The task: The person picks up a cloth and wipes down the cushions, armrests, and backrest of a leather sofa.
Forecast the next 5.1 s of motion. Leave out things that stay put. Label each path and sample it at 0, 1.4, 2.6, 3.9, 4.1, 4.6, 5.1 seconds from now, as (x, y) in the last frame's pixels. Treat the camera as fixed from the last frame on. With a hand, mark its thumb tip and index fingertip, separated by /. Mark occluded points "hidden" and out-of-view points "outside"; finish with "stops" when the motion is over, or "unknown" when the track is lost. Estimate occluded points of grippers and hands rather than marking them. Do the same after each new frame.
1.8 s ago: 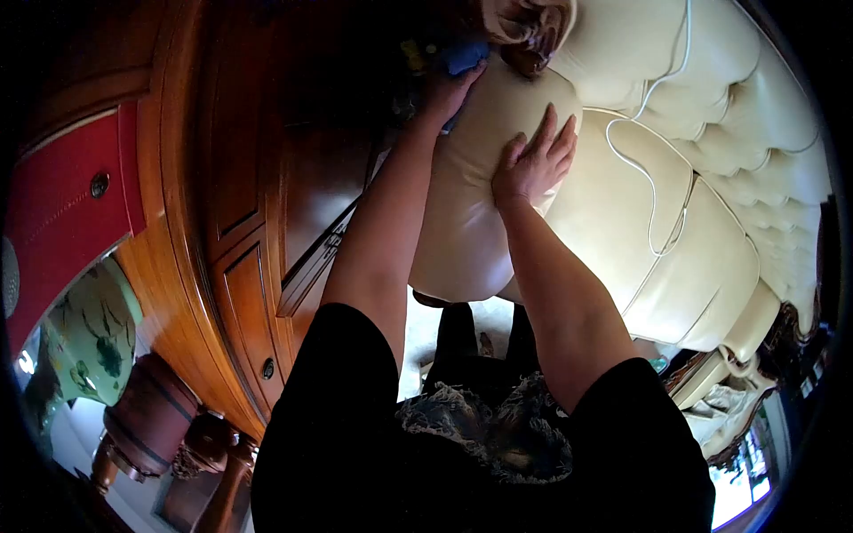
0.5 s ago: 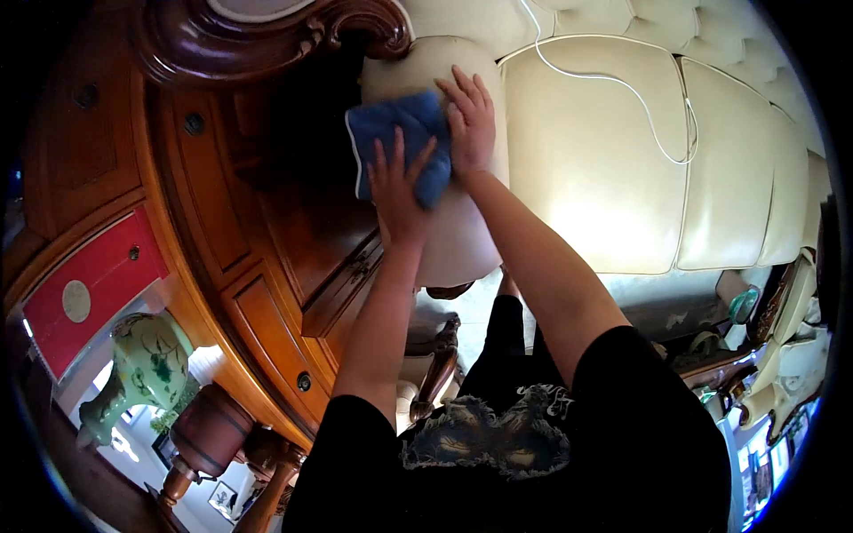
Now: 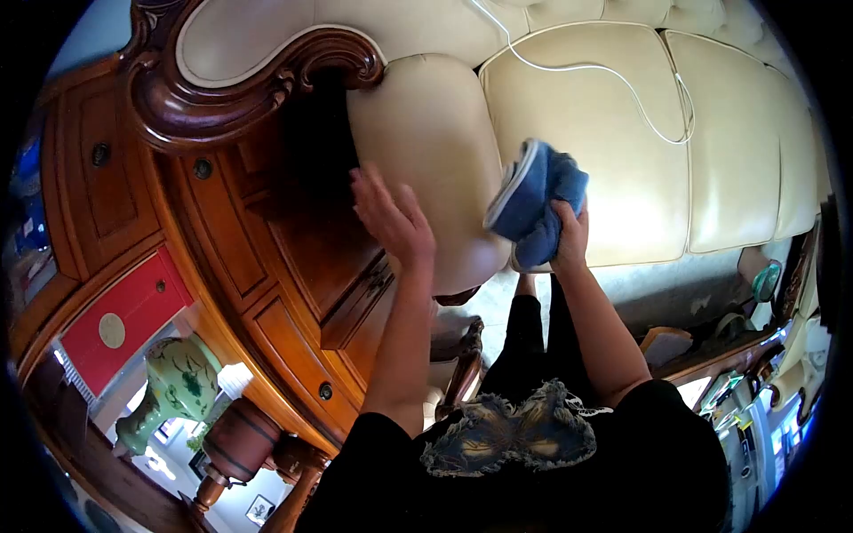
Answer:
blue cleaning cloth: (536, 200) (490, 95) (538, 303) (102, 72) (112, 81) (156, 136) (364, 102)
left hand: (413, 185)/(369, 168) (402, 171)/(369, 156) (394, 177)/(360, 165) (161, 119)/(126, 130) (162, 120)/(121, 133) (298, 212)/(292, 202) (142, 189)/(125, 177)
right hand: (550, 205)/(558, 177) (487, 94)/(490, 69) (544, 291)/(530, 294) (102, 113)/(79, 103) (104, 139)/(109, 108) (202, 182)/(172, 188) (372, 71)/(344, 50)

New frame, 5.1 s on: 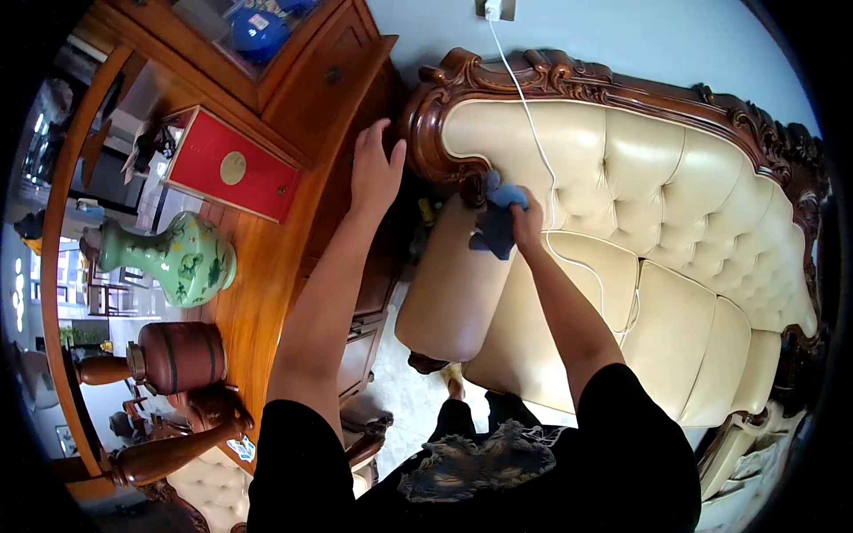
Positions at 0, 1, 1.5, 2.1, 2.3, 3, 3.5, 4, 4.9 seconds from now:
blue cleaning cloth: (497, 217) (537, 120) (530, 299) (601, 374) (629, 352) (701, 242) (769, 185) (682, 130) (599, 121)
left hand: (404, 146)/(392, 125) (439, 92)/(414, 83) (441, 93)/(412, 83) (439, 94)/(413, 84) (439, 92)/(414, 82) (440, 93)/(417, 81) (421, 79)/(402, 98) stops
right hand: (513, 208)/(508, 189) (520, 128)/(514, 105) (540, 293)/(538, 286) (611, 382)/(601, 373) (642, 361)/(630, 347) (711, 249)/(699, 240) (767, 182)/(773, 186) (662, 134)/(666, 117) (574, 129)/(574, 113)

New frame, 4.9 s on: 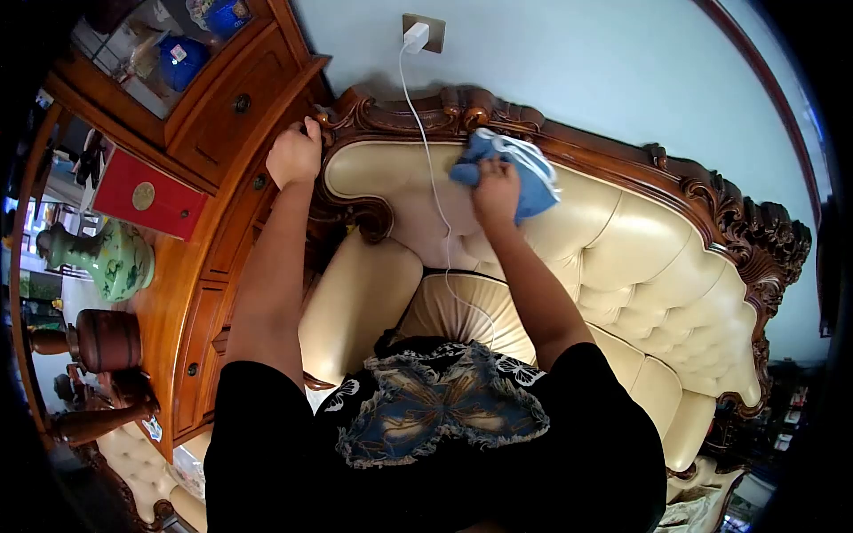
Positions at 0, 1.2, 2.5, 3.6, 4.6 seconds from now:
blue cleaning cloth: (510, 173) (642, 140) (421, 113) (422, 123) (474, 107)
right hand: (478, 179)/(482, 162) (639, 161)/(646, 130) (397, 107)/(401, 97) (424, 136)/(419, 121) (472, 115)/(463, 93)

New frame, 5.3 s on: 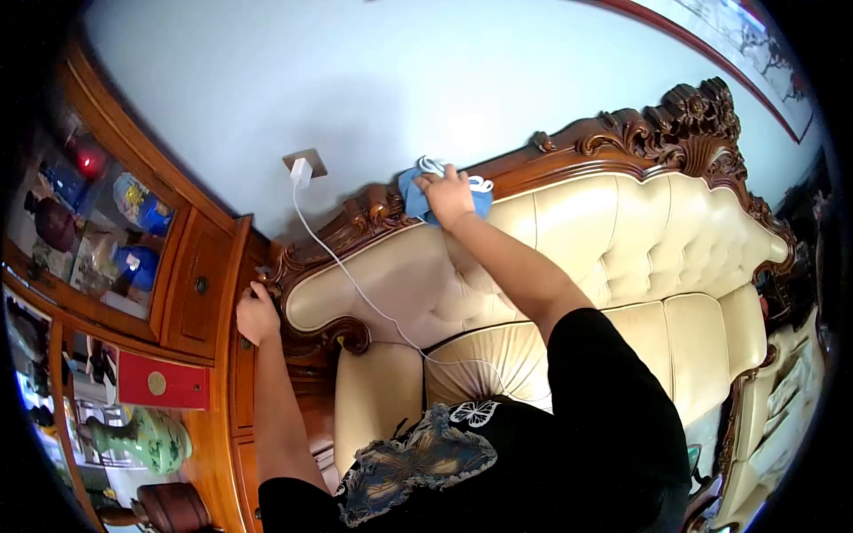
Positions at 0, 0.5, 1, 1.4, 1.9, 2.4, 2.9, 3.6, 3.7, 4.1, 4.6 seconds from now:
blue cleaning cloth: (440, 192) (499, 179) (526, 201) (569, 190) (554, 203) (593, 193) (610, 194) (668, 186) (658, 178) (569, 177) (439, 233)
right hand: (432, 193)/(420, 180) (502, 174)/(499, 172) (532, 205)/(522, 192) (579, 200)/(578, 174) (566, 211)/(558, 190) (603, 214)/(602, 184) (618, 206)/(619, 183) (672, 188)/(687, 178) (655, 178)/(673, 175) (559, 187)/(585, 169) (448, 245)/(443, 221)

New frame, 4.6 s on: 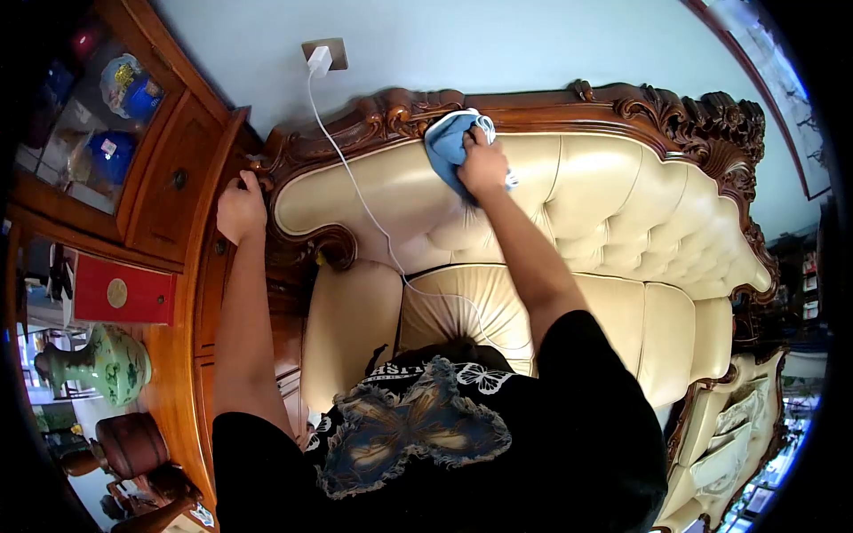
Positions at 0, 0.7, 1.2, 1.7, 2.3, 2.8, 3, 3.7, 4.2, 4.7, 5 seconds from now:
blue cleaning cloth: (460, 151) (389, 171) (561, 158) (639, 166) (456, 207) (559, 239) (572, 173) (489, 247) (424, 255) (354, 131) (349, 137)
right hand: (467, 165)/(466, 140) (398, 179)/(383, 155) (572, 172)/(565, 141) (639, 173)/(655, 163) (464, 217)/(457, 192) (562, 245)/(574, 224) (561, 202)/(577, 171) (470, 241)/(503, 240) (425, 241)/(424, 241) (352, 144)/(341, 122) (350, 150)/(336, 129)

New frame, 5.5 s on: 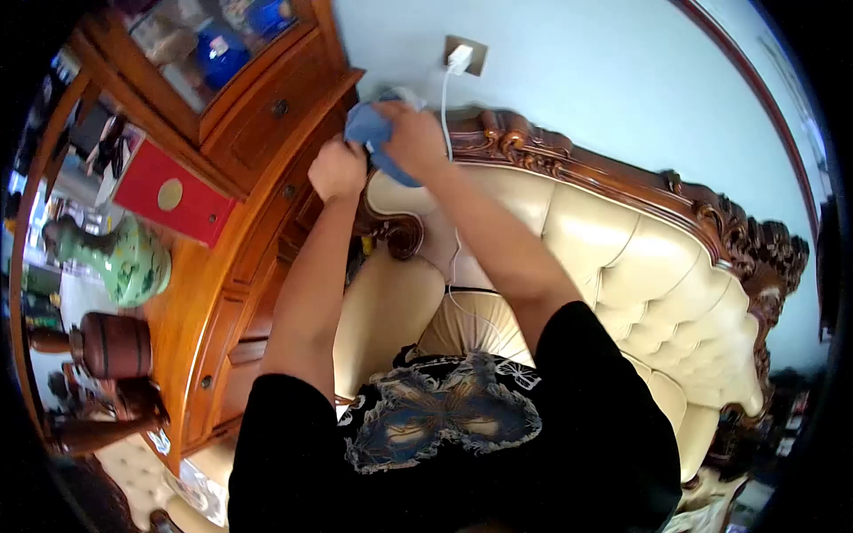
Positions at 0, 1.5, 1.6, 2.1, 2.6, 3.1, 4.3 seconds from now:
blue cleaning cloth: (381, 131) (718, 196) (713, 206) (696, 218) (735, 234) (642, 203) (537, 195)
right hand: (388, 143)/(381, 109) (722, 216)/(732, 190) (720, 218)/(728, 195) (704, 219)/(709, 196) (723, 250)/(743, 233) (634, 212)/(653, 209) (544, 205)/(550, 195)

